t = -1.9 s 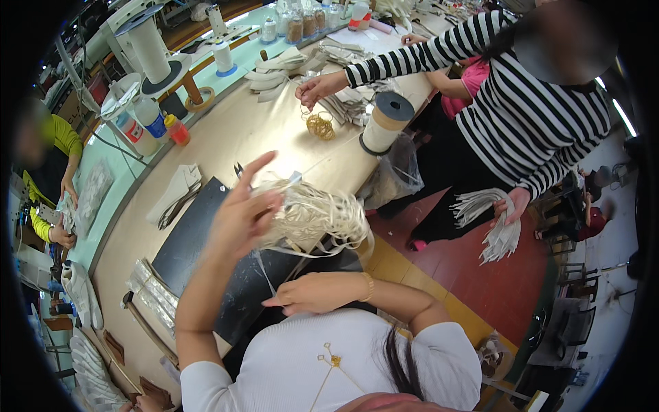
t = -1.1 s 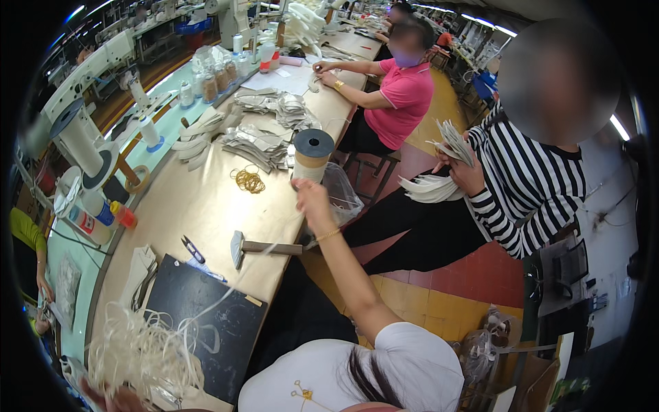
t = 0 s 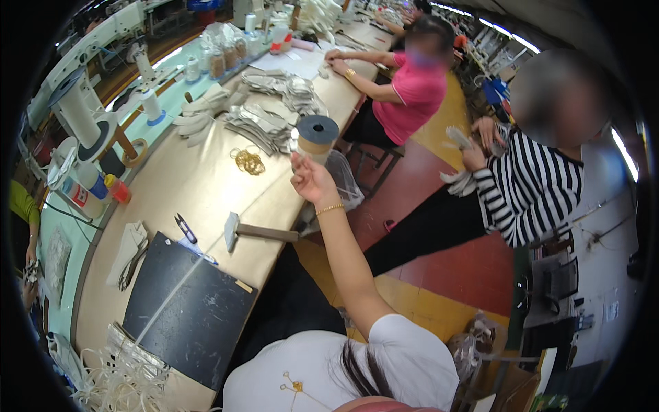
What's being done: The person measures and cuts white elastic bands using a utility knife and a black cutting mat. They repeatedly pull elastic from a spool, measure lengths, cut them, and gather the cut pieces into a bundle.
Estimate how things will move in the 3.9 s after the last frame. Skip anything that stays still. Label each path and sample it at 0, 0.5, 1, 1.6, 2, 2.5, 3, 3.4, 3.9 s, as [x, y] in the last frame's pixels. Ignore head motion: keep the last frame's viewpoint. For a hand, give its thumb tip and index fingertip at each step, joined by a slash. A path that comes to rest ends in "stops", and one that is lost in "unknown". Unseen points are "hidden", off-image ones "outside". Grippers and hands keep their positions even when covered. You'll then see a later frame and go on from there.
bundle of white elastic band: [118, 383] [238, 275] [127, 352] [214, 272] [135, 317] [142, 329] [188, 293] [118, 408] [288, 276]
left hand: [84, 374]/[62, 342] [211, 239]/[221, 226] [101, 382]/[76, 341] [211, 239]/[220, 226] [109, 358]/[76, 318] [107, 363]/[87, 323] [133, 320]/[115, 279] unknown
right hand: [310, 156]/[298, 156] [218, 335]/[201, 327] [314, 165]/[304, 174] [212, 338]/[197, 326] [300, 188]/[288, 200] [256, 206]/[248, 203] [268, 298]/[252, 304] [308, 151]/[297, 153] [227, 360]/[212, 344]

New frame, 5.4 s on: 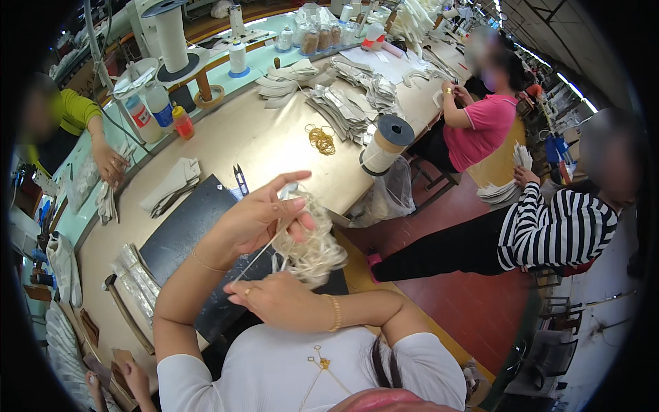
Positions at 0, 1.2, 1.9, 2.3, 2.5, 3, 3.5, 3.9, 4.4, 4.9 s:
bundle of white elastic band: [309, 242] [290, 250] [170, 260] [317, 236] [199, 255] [186, 240] [227, 252] [108, 311] [301, 238] [105, 306]
left hand: [293, 194]/[301, 178] [254, 215]/[259, 185] [123, 248]/[132, 220] [288, 191]/[292, 171] [159, 260]/[151, 209] [137, 232]/[144, 205] [176, 241]/[168, 199] [72, 340]/[56, 319] [270, 192]/[274, 177] [72, 328]/[63, 305]
right hand: [236, 299]/[233, 289] [252, 326]/[238, 307] [321, 183]/[308, 183] [258, 316]/[247, 302] [367, 190]/[350, 197] [300, 200]/[299, 210] [340, 245]/[331, 250] [361, 152]/[350, 152] [247, 314]/[243, 311] [375, 151]/[364, 144]

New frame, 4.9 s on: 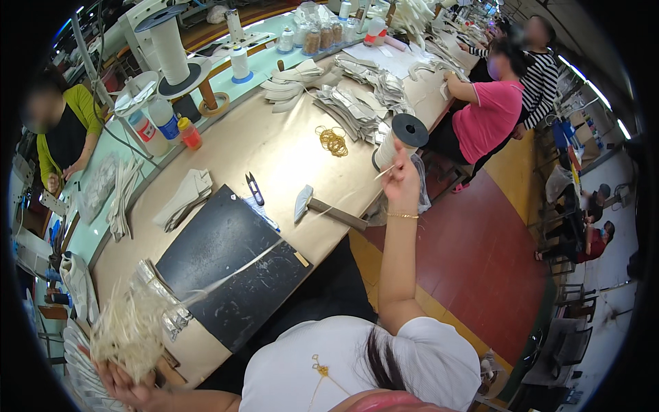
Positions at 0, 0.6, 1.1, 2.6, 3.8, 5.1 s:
bundle of white elastic band: [129, 330] [325, 234] [175, 330] [256, 258] [201, 256] [189, 278]
left hand: [93, 348]/[82, 326] [278, 211]/[279, 183] [112, 347]/[92, 320] [243, 210]/[246, 190] [145, 257]/[145, 229] [118, 315]/[106, 279]
right hand: [392, 152]/[380, 145] [296, 331]/[283, 314] [400, 146]/[389, 145] [329, 214]/[319, 198] [346, 163]/[337, 157] [390, 147]/[383, 142]

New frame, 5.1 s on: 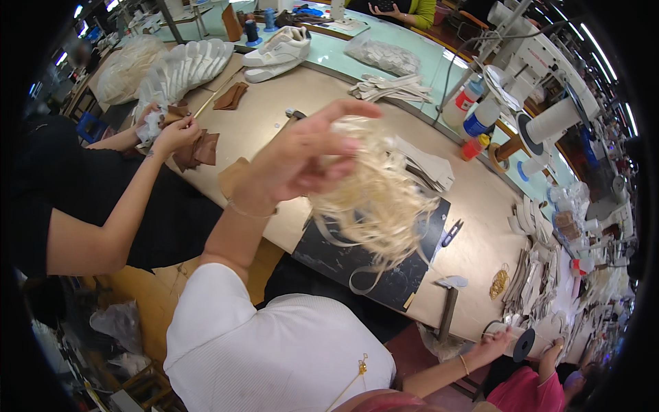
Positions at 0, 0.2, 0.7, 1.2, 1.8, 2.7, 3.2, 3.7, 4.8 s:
bundle of white elastic band: [373, 201] [446, 206] [441, 300] [360, 250] [387, 216] [314, 193] [359, 223] [376, 238] [455, 266]
left hand: [368, 153]/[382, 120] [496, 248]/[500, 218] [468, 285]/[492, 258] [330, 195]/[347, 143] [354, 164]/[375, 126] [281, 148]/[300, 89] [248, 129]/[270, 81] [221, 139]/[229, 95] [409, 207]/[421, 176]
right hand: [509, 332]/[510, 324] [468, 302]/[460, 294] [347, 289]/[357, 262] [514, 338]/[513, 331] [503, 325]/[498, 321] [502, 352]/[496, 339] [513, 334]/[512, 329] [505, 333]/[505, 328] [495, 333]/[493, 327]

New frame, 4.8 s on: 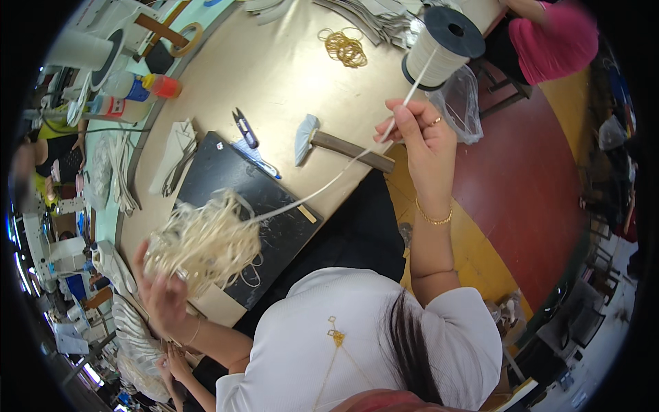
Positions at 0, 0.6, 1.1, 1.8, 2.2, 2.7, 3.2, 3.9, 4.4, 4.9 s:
bundle of white elastic band: [204, 245] [349, 199] [183, 351] [286, 263] [180, 319] [155, 322] [279, 273] [137, 353] [248, 301] [232, 293]
left hand: [162, 277]/[146, 239] [332, 135]/[335, 102] [151, 363]/[125, 342] [302, 197]/[304, 133] [162, 330]/[130, 279] [137, 364]/[114, 337] [248, 213]/[243, 133] [133, 384]/[116, 372] [263, 254]/[260, 166] [293, 272]/[289, 202]
right hand: [396, 108]/[385, 104] [271, 272]/[264, 263] [449, 57]/[422, 54] [250, 307]/[224, 303] [455, 135]/[411, 116] [383, 83]/[367, 76] [253, 326]/[227, 312] [425, 57]/[412, 48] [227, 332]/[211, 332] [235, 336]/[216, 329]

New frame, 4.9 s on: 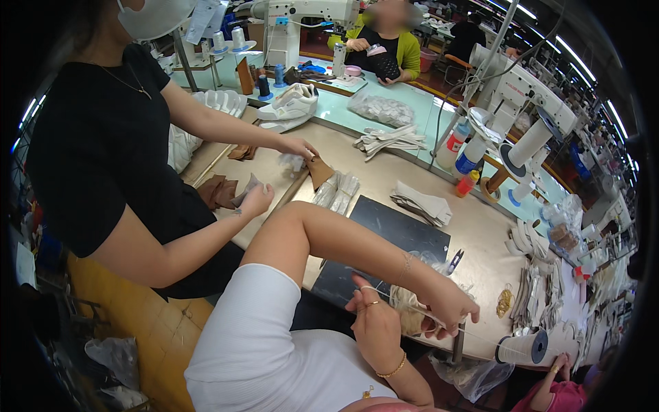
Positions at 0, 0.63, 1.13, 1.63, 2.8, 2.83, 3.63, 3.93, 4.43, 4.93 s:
bundle of white elastic band: [414, 299] [341, 233] [351, 205] [444, 233] [367, 253] [370, 254] [426, 254] [441, 283] [449, 295] [367, 207]
left hand: [455, 337]/[476, 319] [333, 183]/[348, 149] [285, 186]/[291, 160] [423, 200]/[440, 178] [375, 212]/[389, 189] [376, 216]/[390, 192] [473, 247]/[474, 231] [491, 298]/[496, 281] [486, 299]/[501, 288] [354, 177]/[364, 145]
right hand: [356, 301]/[356, 279] [507, 355]/[503, 341] [522, 355]/[523, 348] [483, 298]/[473, 298] [519, 365]/[519, 354] [521, 363]/[520, 354] [489, 289]/[492, 284] [450, 280]/[451, 276] [451, 320]/[448, 315] [519, 339]/[517, 332]

